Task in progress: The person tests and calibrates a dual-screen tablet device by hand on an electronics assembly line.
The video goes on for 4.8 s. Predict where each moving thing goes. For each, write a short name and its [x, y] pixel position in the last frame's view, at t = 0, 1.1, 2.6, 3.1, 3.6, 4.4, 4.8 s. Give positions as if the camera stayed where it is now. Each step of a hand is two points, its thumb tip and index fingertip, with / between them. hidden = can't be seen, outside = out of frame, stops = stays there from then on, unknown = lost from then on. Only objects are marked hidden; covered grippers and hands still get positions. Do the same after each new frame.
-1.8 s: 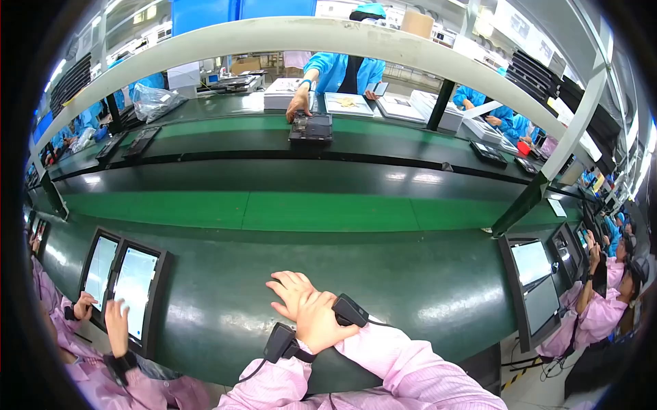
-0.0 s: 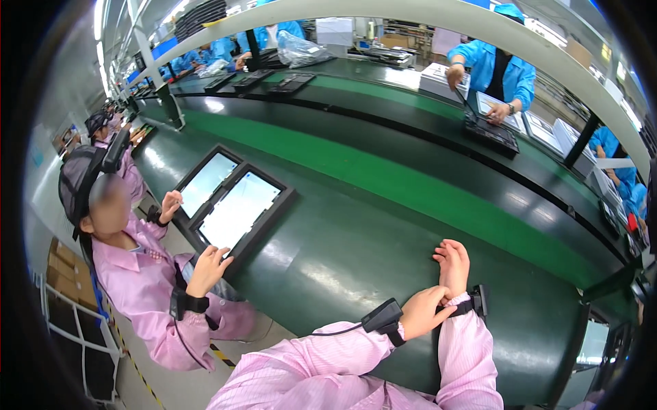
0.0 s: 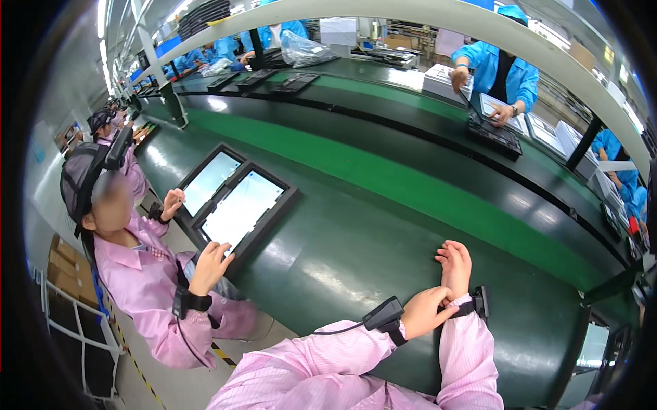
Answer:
left hand: [459, 315]/[452, 300] [445, 317]/[445, 307] [451, 315]/[450, 300] [444, 317]/[447, 306] [443, 315]/[443, 306] [442, 313]/[444, 303] [448, 311]/[444, 300]

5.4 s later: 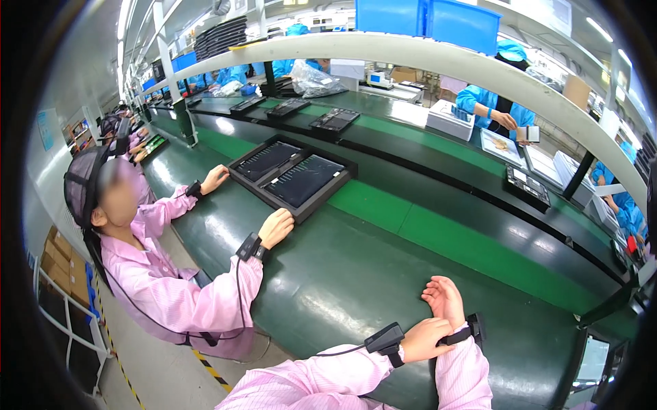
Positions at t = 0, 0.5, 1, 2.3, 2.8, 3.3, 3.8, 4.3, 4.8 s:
left hand: [453, 347]/[447, 337] [449, 353]/[441, 340] [445, 340]/[447, 335] [442, 335]/[435, 333] [435, 333]/[430, 332] [447, 346]/[441, 338] stops
right hand: [442, 280]/[435, 278] [428, 284]/[424, 280] [432, 277]/[426, 276] [419, 271]/[414, 271] [417, 273]/[412, 272] [428, 279]/[423, 276] [433, 280]/[427, 276] [443, 279]/[435, 275] [458, 274]/[450, 271]

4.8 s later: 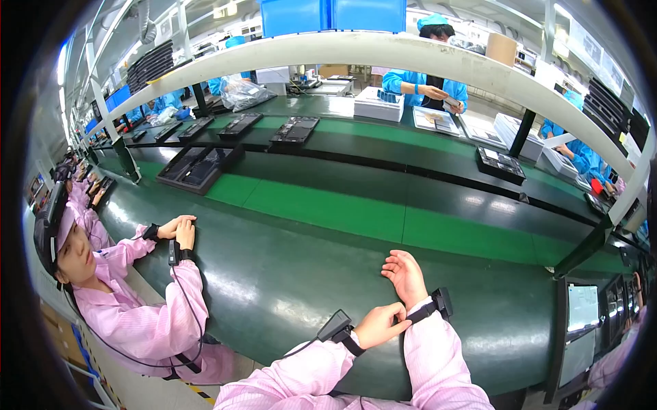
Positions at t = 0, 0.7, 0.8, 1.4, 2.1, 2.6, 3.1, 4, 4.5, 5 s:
left hand: [409, 323]/[399, 322] [410, 328]/[407, 314] [411, 328]/[409, 313] [410, 329]/[401, 322] [413, 324]/[399, 315] [344, 303]/[337, 296] [293, 324]/[286, 306] [403, 320]/[400, 308] [402, 390]/[402, 377] [378, 373]/[383, 365]
right hand: [401, 254]/[393, 252] [393, 259]/[387, 256] [393, 259]/[387, 256] [393, 260]/[387, 257] [400, 256]/[391, 255] [386, 256]/[378, 255] [382, 255]/[375, 254] [368, 267]/[364, 265] [405, 291]/[396, 289] [399, 287]/[390, 285]

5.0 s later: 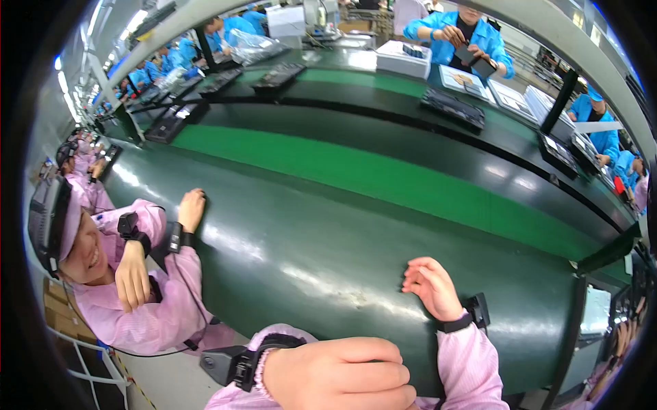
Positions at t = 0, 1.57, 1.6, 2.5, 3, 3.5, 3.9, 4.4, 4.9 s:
left hand: [398, 395]/[406, 387] [442, 341]/[455, 316] [442, 342]/[455, 317] [458, 338]/[473, 312] [470, 340]/[471, 334] [473, 344]/[468, 339] [470, 338]/[466, 333] [467, 335]/[466, 330] [471, 333]/[469, 328]
right hand: [424, 268]/[415, 264] [374, 284]/[380, 279] [373, 283]/[379, 278] [395, 281]/[395, 279] [396, 291]/[396, 289] [385, 298]/[385, 297] [382, 301]/[382, 300] [387, 296]/[386, 295] [400, 279]/[399, 281]

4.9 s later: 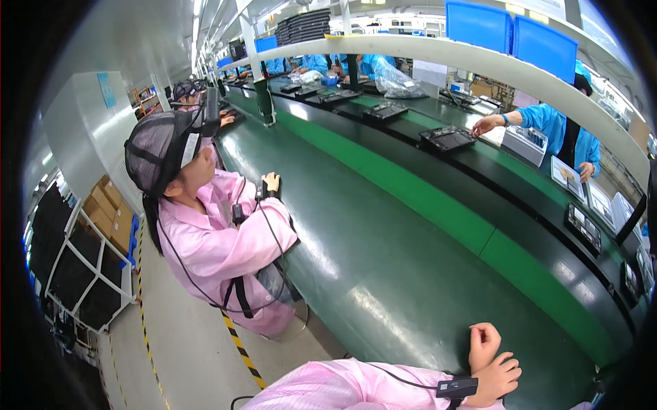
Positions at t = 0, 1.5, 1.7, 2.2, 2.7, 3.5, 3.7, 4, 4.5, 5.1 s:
left hand: [508, 390]/[509, 385] [495, 381]/[509, 361] [492, 383]/[502, 368] [489, 386]/[498, 373] [492, 387]/[500, 383] [501, 381]/[501, 378] [501, 381]/[501, 378] [497, 381]/[501, 377] [494, 381]/[503, 375] [492, 369]/[512, 348]
right hand: [476, 327]/[475, 329] [436, 331]/[437, 328] [434, 329]/[435, 325] [430, 329]/[431, 323] [436, 339]/[438, 336] [440, 335]/[441, 333] [439, 334]/[442, 332] [438, 334]/[440, 332] stops

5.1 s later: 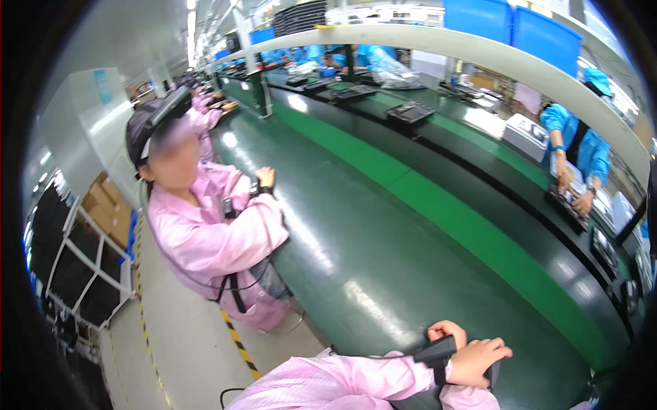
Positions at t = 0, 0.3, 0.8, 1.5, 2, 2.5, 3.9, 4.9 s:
left hand: [486, 373]/[507, 352] [394, 263]/[394, 237] [422, 322]/[439, 296] [456, 355]/[474, 342] [468, 356]/[478, 350] [476, 364]/[482, 355] [470, 361]/[480, 355] [456, 359]/[468, 352]
right hand: [430, 334]/[431, 331] [438, 331]/[440, 330] [433, 332]/[436, 330] [392, 368]/[406, 339] [418, 353]/[422, 344] [428, 357]/[438, 349] [431, 354]/[433, 344] [414, 354]/[418, 333]

